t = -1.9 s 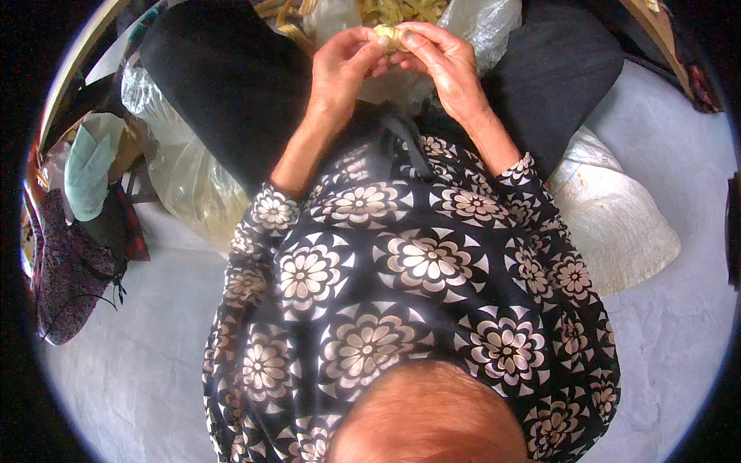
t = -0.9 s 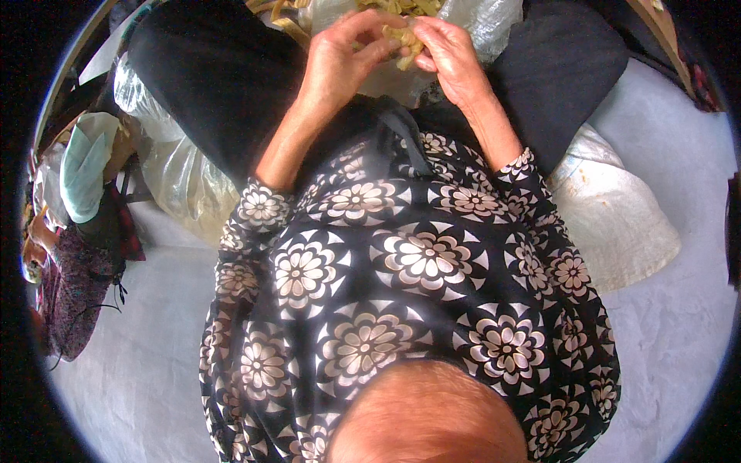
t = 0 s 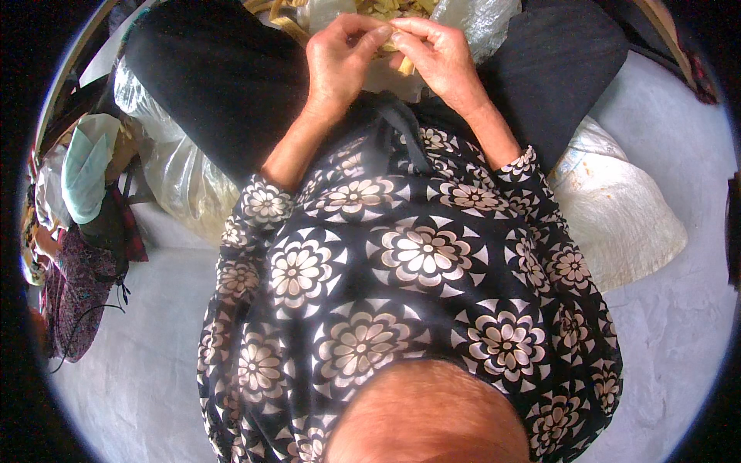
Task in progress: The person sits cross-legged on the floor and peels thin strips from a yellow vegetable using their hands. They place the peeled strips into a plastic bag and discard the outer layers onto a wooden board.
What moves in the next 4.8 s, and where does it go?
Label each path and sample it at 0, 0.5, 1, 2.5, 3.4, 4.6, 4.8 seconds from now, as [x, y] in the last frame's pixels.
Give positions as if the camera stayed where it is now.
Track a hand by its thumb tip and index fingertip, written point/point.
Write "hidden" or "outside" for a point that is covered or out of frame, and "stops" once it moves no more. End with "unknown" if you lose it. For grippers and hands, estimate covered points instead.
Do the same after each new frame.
short yellow knotted strip: [397, 50] [400, 66] [406, 44] [401, 32] [421, 26] [419, 41] [411, 48]
left hand: [381, 33]/[380, 28] [384, 65]/[384, 48] [379, 42]/[389, 49] [377, 29]/[381, 17] [392, 38]/[398, 20] [386, 44]/[386, 40] [392, 46]/[391, 44]
right hand: [393, 36]/[384, 29] [396, 43]/[382, 39] [389, 47]/[383, 40] [394, 48]/[401, 28] [403, 35]/[405, 25] [403, 48]/[400, 33] [409, 48]/[402, 37]

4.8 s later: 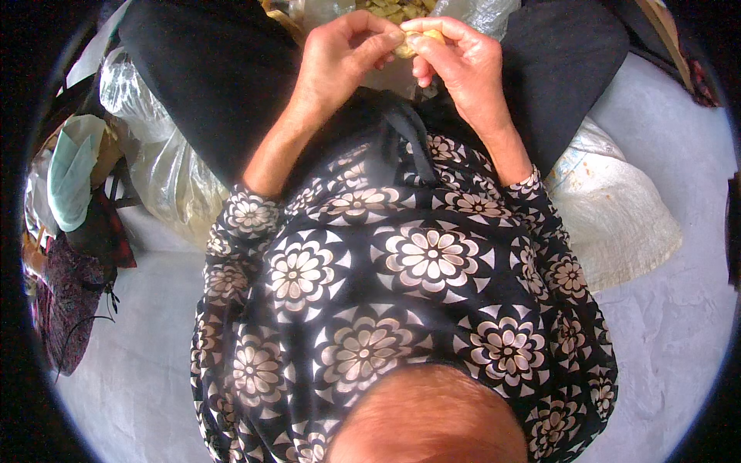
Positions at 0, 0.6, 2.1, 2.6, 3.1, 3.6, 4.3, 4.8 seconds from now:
short yellow knotted strip: [417, 43] [427, 64] [381, 43] [380, 40] [375, 44] [379, 46] [388, 49] [403, 38]
left hand: [397, 41]/[395, 38] [408, 84]/[408, 74] [393, 62]/[385, 32] [386, 56]/[385, 29] [375, 58]/[380, 31] [387, 62]/[389, 38] [387, 65]/[396, 43] [388, 46]/[386, 22]
right hand: [415, 43]/[407, 31] [415, 66]/[401, 61] [395, 44]/[394, 43] [392, 39]/[392, 43] [387, 42]/[388, 53] [387, 40]/[389, 61] [403, 45]/[404, 74] [425, 18]/[441, 49]

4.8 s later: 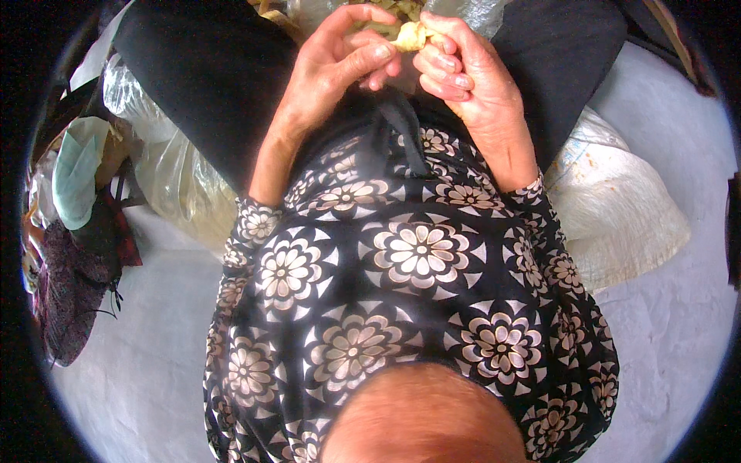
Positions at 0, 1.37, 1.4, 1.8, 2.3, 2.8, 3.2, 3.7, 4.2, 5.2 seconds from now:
short yellow knotted strip: [411, 37] [436, 37] [438, 39] [461, 48] [432, 41] [446, 59] [446, 79] [440, 67] hidden hidden
left hand: [395, 46]/[395, 20] [405, 50]/[406, 42] [407, 51]/[407, 43] [421, 57]/[426, 51] [400, 51]/[416, 52] [419, 74]/[421, 95] [423, 92]/[419, 108] [421, 90]/[415, 76] unknown
right hand: [434, 17]/[450, 49] [454, 17]/[480, 58] [455, 18]/[482, 59] [483, 32]/[505, 71] [467, 46]/[450, 32] [436, 58]/[431, 62] [452, 67]/[448, 75] [454, 55]/[446, 56] unknown

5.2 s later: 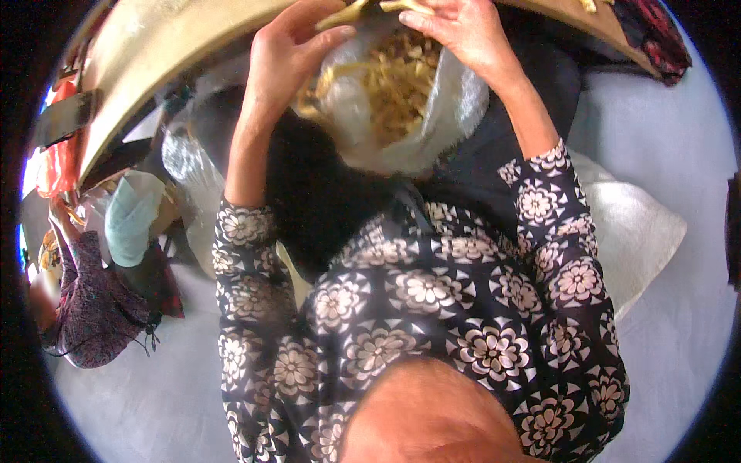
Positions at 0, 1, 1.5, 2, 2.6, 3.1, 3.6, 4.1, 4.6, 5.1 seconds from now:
long yellow strip: hidden [334, 123] [308, 132] [436, 101] [467, 117] [450, 94] [443, 95] [452, 105] [439, 119] outside
left hand: [348, 30]/[339, 7] [362, 85]/[355, 77] [294, 57]/[290, 57] [418, 116]/[414, 107] [457, 110]/[471, 122] [428, 93]/[440, 87] [446, 106]/[434, 103] [430, 113]/[436, 129] [421, 119]/[428, 136] [380, 3]/[380, 13]
right hand: [411, 10]/outside [427, 83]/[427, 74] [441, 60]/[437, 67] [456, 87]/[452, 86] [470, 120]/[456, 108] [460, 103]/[464, 85] [442, 107]/[449, 106] [473, 86]/[469, 83] [445, 111]/[445, 115] outside

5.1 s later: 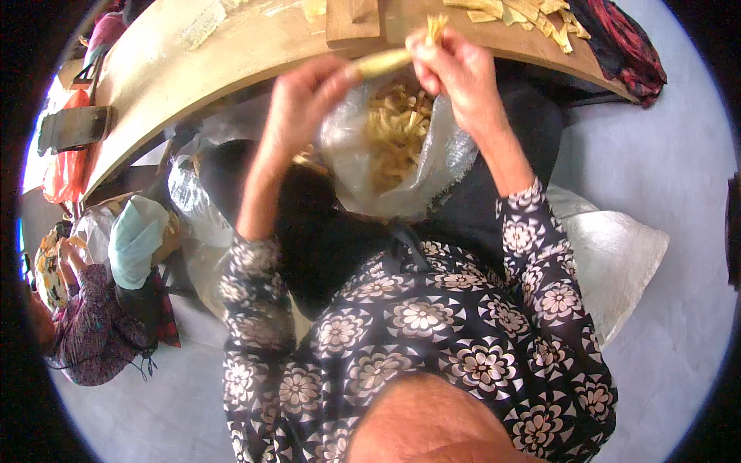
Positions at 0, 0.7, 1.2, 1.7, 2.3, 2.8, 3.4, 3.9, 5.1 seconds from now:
long yellow strip: [391, 59] [398, 100] [413, 155] [402, 148] [404, 140] [393, 148] [395, 156] [407, 143] [376, 53]
left hand: [353, 74]/[354, 81] [395, 111]/[394, 102] [389, 159]/[389, 149] [394, 155]/[416, 166] [388, 137]/[397, 143] [385, 144]/[379, 139] [388, 144]/[396, 141] [400, 156]/[396, 146] [335, 77]/[334, 80]
right hand: [419, 47]/[409, 51] [402, 90]/[410, 84] [429, 142]/[432, 147] [402, 149]/[396, 147] [405, 149]/[409, 140] [395, 153]/[396, 152] [401, 148]/[402, 145] [417, 126]/[412, 128] [398, 39]/[398, 47]

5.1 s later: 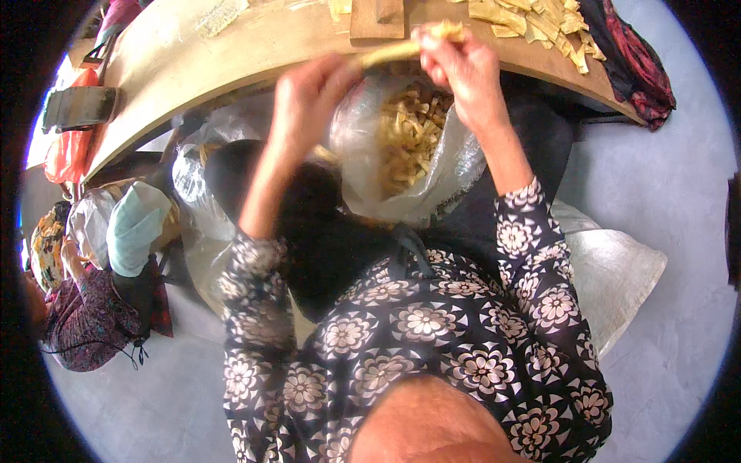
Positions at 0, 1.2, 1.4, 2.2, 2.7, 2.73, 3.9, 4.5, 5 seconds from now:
long yellow strip: [399, 51] [431, 133] [441, 134] [418, 137] [419, 118] [419, 119] [430, 132] [427, 133] outside
left hand: [353, 72]/[351, 75] [419, 144]/[424, 129] [413, 149]/[414, 137] [414, 135]/[439, 146] [403, 109]/[413, 108] [406, 111]/[415, 111] [407, 140]/[407, 163] [407, 146]/[405, 155] [349, 1]/[345, 6]
right hand: [424, 38]/[423, 47] [432, 119]/[440, 132] [464, 118]/[463, 122] [415, 148]/[408, 134] [415, 123]/[419, 112] [416, 124]/[419, 115] [451, 117]/[449, 116] [447, 122]/[440, 126] outside

